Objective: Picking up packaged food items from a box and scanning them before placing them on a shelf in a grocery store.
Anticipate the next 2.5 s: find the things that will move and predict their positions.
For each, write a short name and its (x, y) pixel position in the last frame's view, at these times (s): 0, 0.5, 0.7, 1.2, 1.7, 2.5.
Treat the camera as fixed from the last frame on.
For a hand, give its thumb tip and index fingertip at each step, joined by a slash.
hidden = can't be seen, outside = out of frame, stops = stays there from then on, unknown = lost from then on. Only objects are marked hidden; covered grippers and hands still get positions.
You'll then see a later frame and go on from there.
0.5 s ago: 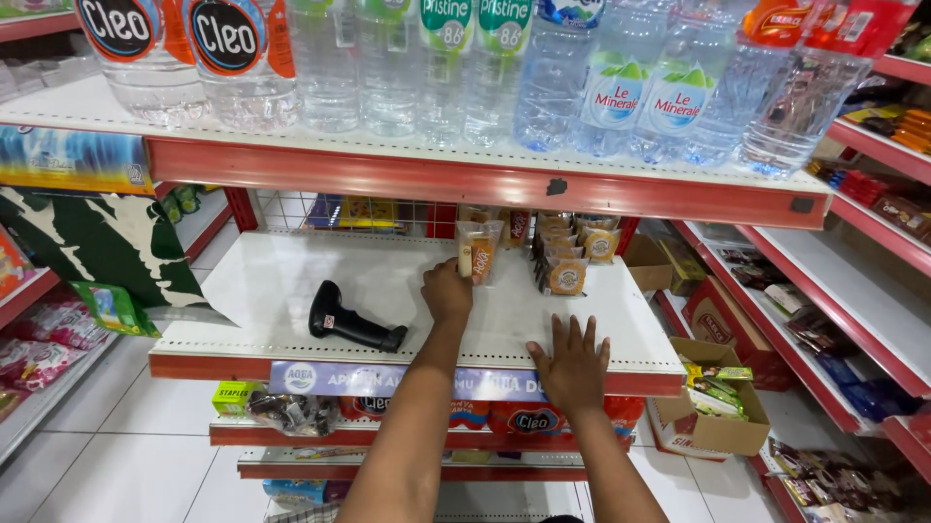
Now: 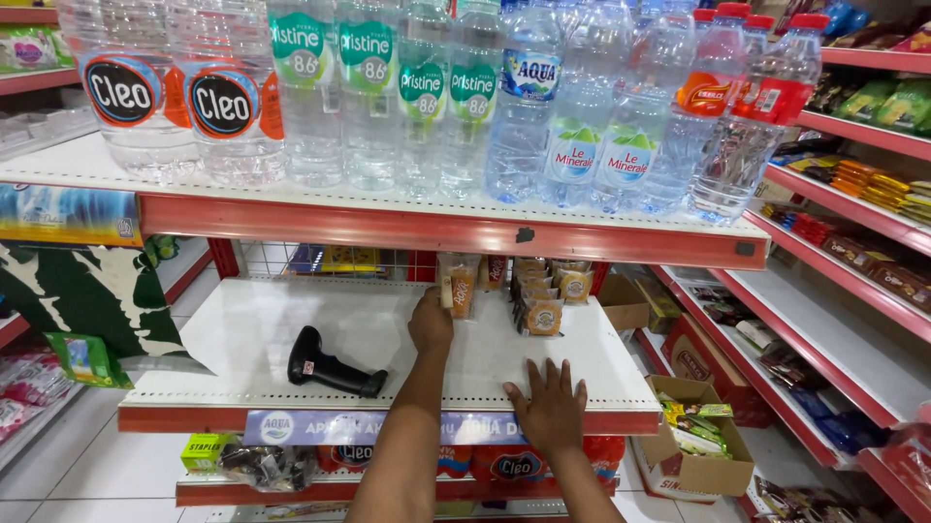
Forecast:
left hand: (447, 308)/(442, 291) (444, 307)/(439, 286) (445, 309)/(440, 290) (485, 339)/(468, 318) (518, 406)/(493, 358) (529, 501)/(515, 446)
right hand: (507, 385)/(533, 360) (507, 385)/(532, 364) (506, 385)/(531, 363) (512, 384)/(529, 362) (519, 387)/(527, 368) outside

